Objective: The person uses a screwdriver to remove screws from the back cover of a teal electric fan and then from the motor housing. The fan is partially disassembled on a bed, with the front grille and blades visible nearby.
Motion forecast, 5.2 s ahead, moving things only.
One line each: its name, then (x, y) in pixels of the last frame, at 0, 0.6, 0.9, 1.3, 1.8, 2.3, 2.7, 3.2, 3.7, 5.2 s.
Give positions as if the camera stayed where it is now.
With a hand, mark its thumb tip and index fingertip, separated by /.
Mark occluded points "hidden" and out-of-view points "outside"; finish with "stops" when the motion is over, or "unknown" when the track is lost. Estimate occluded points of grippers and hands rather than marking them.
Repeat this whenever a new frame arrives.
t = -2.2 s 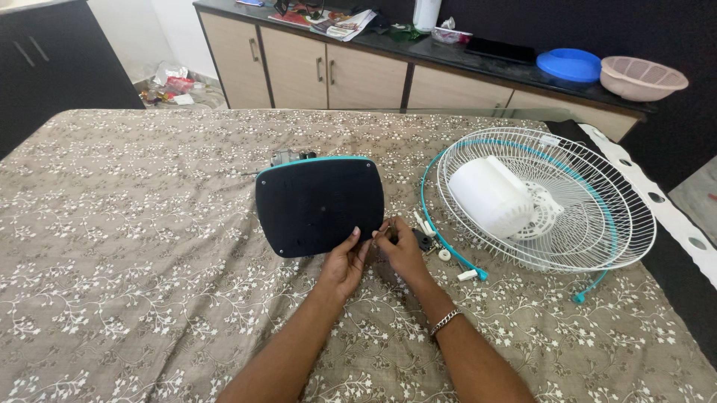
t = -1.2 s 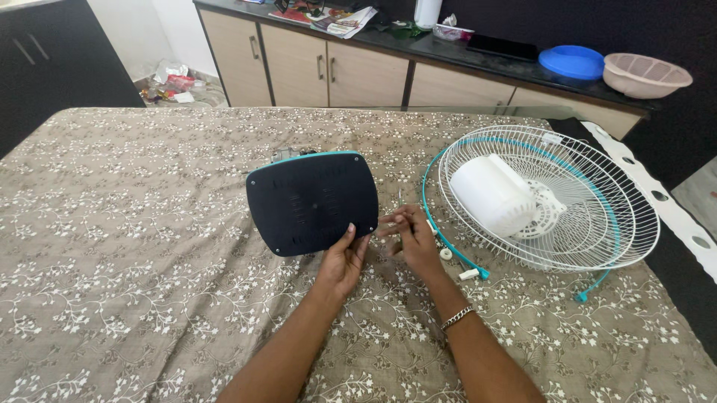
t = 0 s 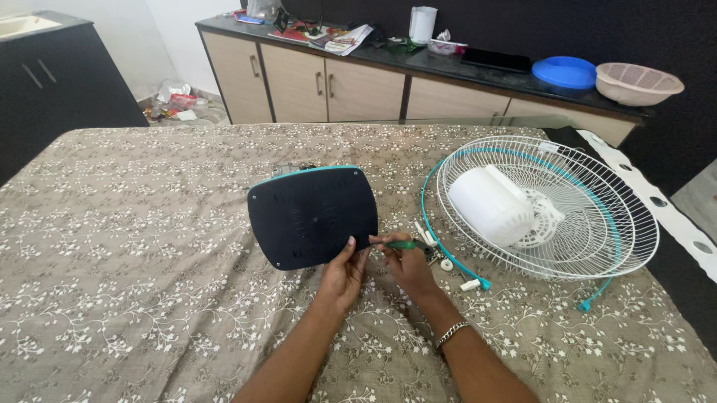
teal fan stand with black base plate: (313, 217) (317, 216) (317, 215) (316, 217) (316, 216) (316, 216) (317, 215) (314, 216) (336, 211) (318, 214)
green-handled screwdriver: (395, 245) (386, 250) (379, 252) (377, 252) (377, 251) (378, 252) (375, 251) (391, 248) (395, 237) (395, 252)
right hand: (382, 248)/(385, 241) (377, 251)/(381, 242) (366, 265)/(370, 252) (367, 264)/(369, 255) (379, 261)/(372, 249) (378, 264)/(372, 255) (373, 258)/(368, 250) (380, 253)/(384, 239) (393, 242)/(397, 234) (386, 254)/(391, 243)

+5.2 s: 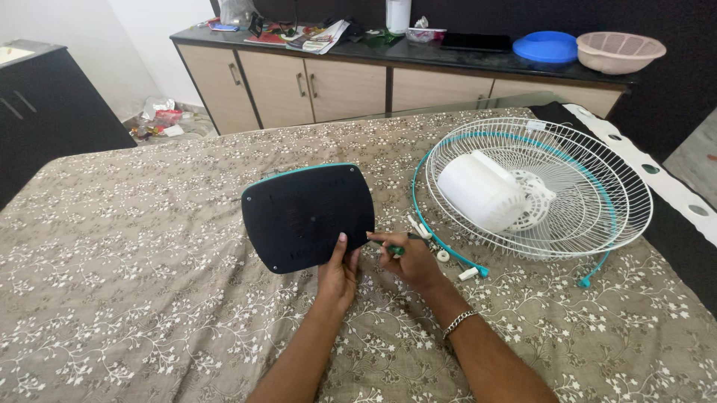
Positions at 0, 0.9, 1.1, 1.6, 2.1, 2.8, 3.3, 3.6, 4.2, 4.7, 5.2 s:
right hand: (380, 250)/(383, 239) (376, 257)/(367, 253) (383, 252)/(378, 238) (377, 256)/(373, 244) (381, 257)/(375, 248) (386, 256)/(381, 246) (379, 263)/(371, 251) (371, 270)/(368, 253) (375, 269)/(368, 257) (381, 258)/(376, 252) (380, 262)/(377, 257)

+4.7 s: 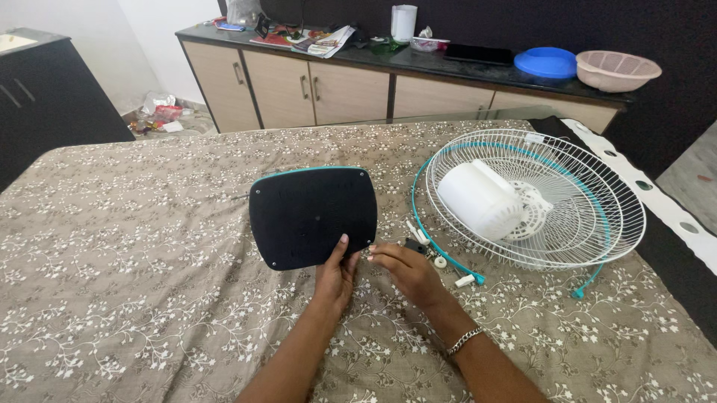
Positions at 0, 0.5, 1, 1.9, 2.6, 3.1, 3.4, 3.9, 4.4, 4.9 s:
green-handled screwdriver: (378, 251) (375, 254) (378, 253) (382, 249) (384, 247) (393, 244) (393, 243) (386, 247) (375, 253) (375, 253)
right hand: (380, 262)/(375, 257) (379, 266)/(377, 262) (382, 261)/(376, 254) (383, 260)/(385, 249) (385, 254)/(388, 242) (395, 248)/(397, 232) (394, 249)/(396, 233) (386, 252)/(388, 238) (381, 268)/(370, 260) (376, 266)/(379, 260)

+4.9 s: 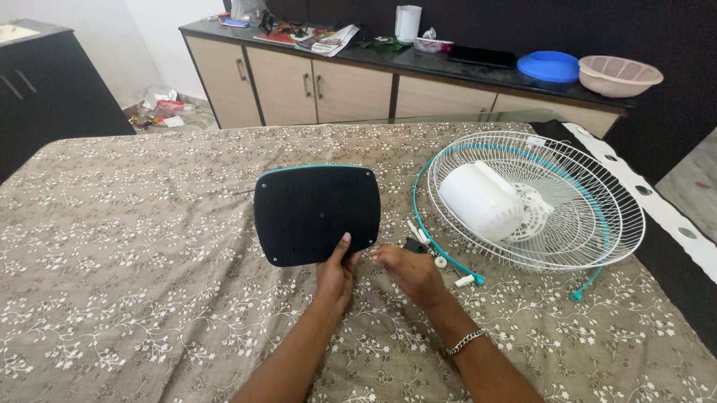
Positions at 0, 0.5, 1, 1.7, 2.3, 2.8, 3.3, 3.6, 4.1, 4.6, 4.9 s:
teal fan stand with black base plate: (317, 214) (316, 217) (318, 216) (319, 215) (314, 220) (315, 227) (339, 230) (330, 231) (329, 237) (269, 261) (229, 272)
green-handled screwdriver: (378, 251) (382, 252) (379, 252) (383, 252) (422, 223) (410, 247) (398, 258) stops
left hand: (346, 237)/(340, 235) (346, 238)/(342, 235) (347, 238)/(338, 235) (348, 238)/(340, 235) (347, 240)/(350, 240) (348, 242)/(378, 250) (378, 252)/(376, 263) (320, 237)/(304, 242) (286, 222)/(283, 219) (190, 241)/(202, 240) (135, 252)/(156, 250)
right hand: (378, 264)/(381, 258) (384, 267)/(377, 256) (387, 264)/(379, 257) (382, 260)/(383, 254) (416, 229)/(421, 212) (406, 251)/(400, 239) (394, 260)/(395, 248) (387, 262)/(395, 250) (395, 254)/(392, 244) (384, 252)/(389, 246) (365, 235)/(367, 231)

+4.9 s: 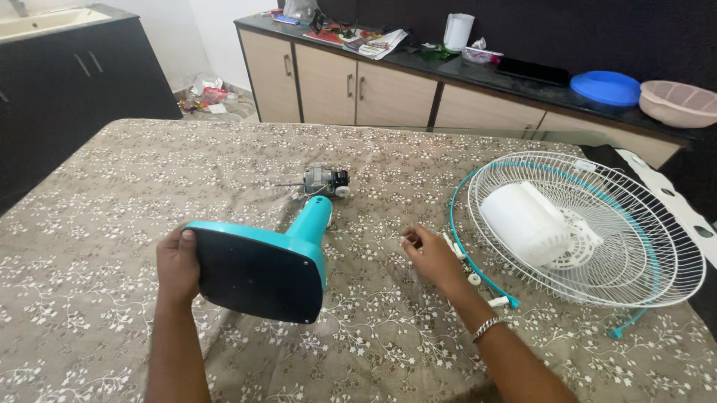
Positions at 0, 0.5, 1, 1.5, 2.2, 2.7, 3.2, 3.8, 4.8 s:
teal fan stand with black base plate: (269, 260) (257, 267) (255, 263) (257, 265) (257, 265) (254, 269) (252, 267) (253, 263) (279, 256)
green-handled screwdriver: (433, 268) (439, 273) (444, 279) (438, 276) (438, 276) hidden hidden hidden hidden
metal fan motor with white bracket: (325, 181) (325, 181) (325, 181) (325, 181) (325, 181) (316, 183) (315, 179) (379, 201) (415, 245)
left hand: (190, 229)/(207, 229) (183, 230)/(197, 228) (170, 225)/(170, 219) (254, 208)/(243, 192) (185, 196)/(175, 197) (155, 223)/(199, 237) (157, 217)/(196, 232) (174, 191)/(206, 212) (300, 198)/(280, 184)
right hand: (403, 242)/(405, 238) (358, 215)/(360, 206) (424, 287)/(436, 260) (470, 321)/(478, 294) (363, 203)/(369, 185) (325, 201)/(329, 167) (318, 189)/(330, 174) (383, 203)/(398, 201) (410, 259)/(438, 249)

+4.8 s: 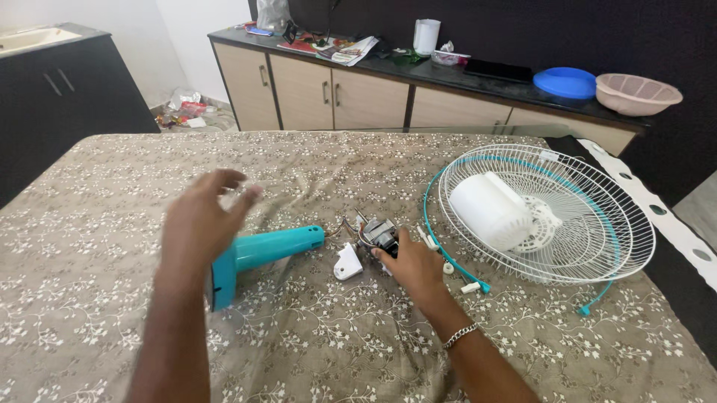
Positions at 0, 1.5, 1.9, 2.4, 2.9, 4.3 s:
teal fan stand with black base plate: (241, 253) (218, 243) (207, 234) (203, 235) (213, 232) (232, 240)
left hand: (257, 195)/(238, 183) (270, 239)/(267, 243) (255, 228)/(257, 229) (252, 239)/(258, 234) (268, 244)/(270, 239) (284, 242)/(291, 240)
right hand: (375, 250)/(402, 239) (326, 260)/(326, 232) (325, 254)/(329, 244) (317, 250)/(321, 247) (314, 252)/(321, 252) (350, 248)/(346, 244)

